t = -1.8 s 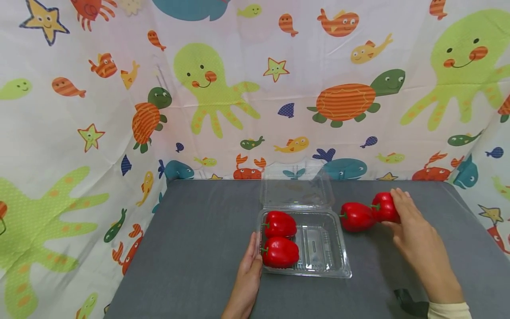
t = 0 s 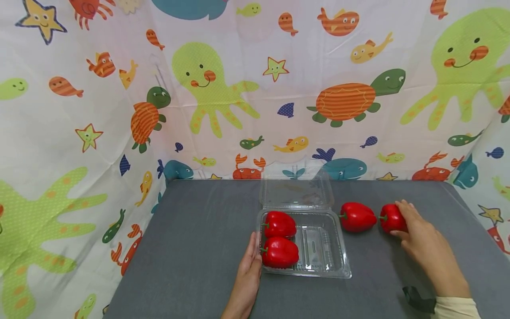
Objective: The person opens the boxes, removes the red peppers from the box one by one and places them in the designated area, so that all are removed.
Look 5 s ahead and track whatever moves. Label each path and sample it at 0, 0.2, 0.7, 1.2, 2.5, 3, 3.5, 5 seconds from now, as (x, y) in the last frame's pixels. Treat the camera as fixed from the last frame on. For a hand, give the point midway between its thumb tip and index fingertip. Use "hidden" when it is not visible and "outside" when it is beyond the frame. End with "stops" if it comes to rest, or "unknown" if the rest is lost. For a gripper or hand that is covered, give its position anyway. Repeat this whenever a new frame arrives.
right hand: (394, 218) (394, 219) (392, 218) (394, 218) (329, 221) (297, 238) (287, 245) (280, 248)

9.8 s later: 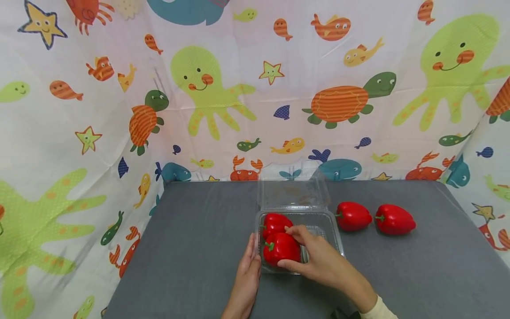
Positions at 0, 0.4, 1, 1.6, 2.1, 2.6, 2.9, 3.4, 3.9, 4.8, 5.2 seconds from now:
red bell pepper: (282, 249) (286, 248) (294, 245) (304, 242) (313, 237) (323, 236) (328, 234) (337, 233) (346, 232) (360, 233) (363, 237)
right hand: (284, 246) (287, 245) (292, 243) (300, 238) (310, 234) (321, 234) (326, 233) (334, 232) (345, 230) (359, 233) (361, 237)

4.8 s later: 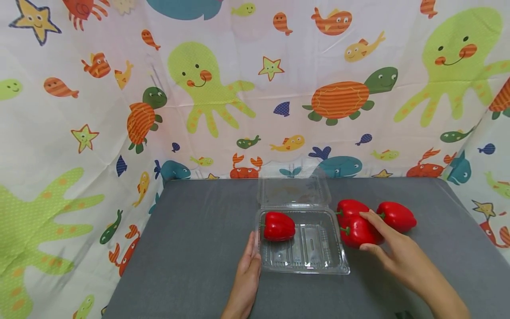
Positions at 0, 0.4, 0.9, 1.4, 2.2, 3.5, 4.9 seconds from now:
red bell pepper: (361, 231) (364, 234) (366, 238) (365, 242) stops
right hand: (360, 231) (362, 235) (363, 239) (362, 242) (361, 242) (364, 242) (341, 236)

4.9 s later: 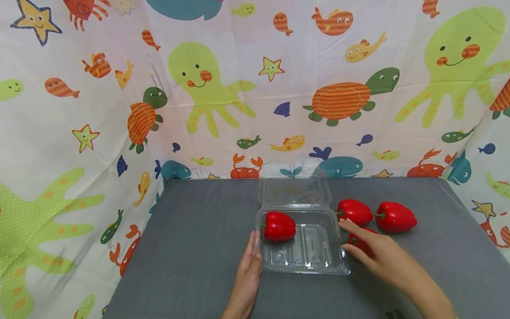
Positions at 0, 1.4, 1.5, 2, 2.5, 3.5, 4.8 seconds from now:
right hand: (341, 236) (309, 236) (307, 236) (297, 234) (289, 233) (274, 231) (276, 224)

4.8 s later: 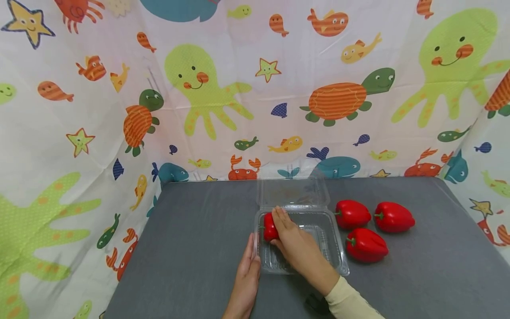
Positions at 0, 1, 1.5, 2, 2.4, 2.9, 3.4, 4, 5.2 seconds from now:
red bell pepper: (277, 228) (276, 229) (275, 228) (278, 228) (280, 227) (284, 226) (293, 227) (304, 226) (336, 222)
right hand: (274, 226) (274, 226) (275, 225) (278, 225) (281, 225) (286, 226) (293, 229) (304, 228) (336, 224)

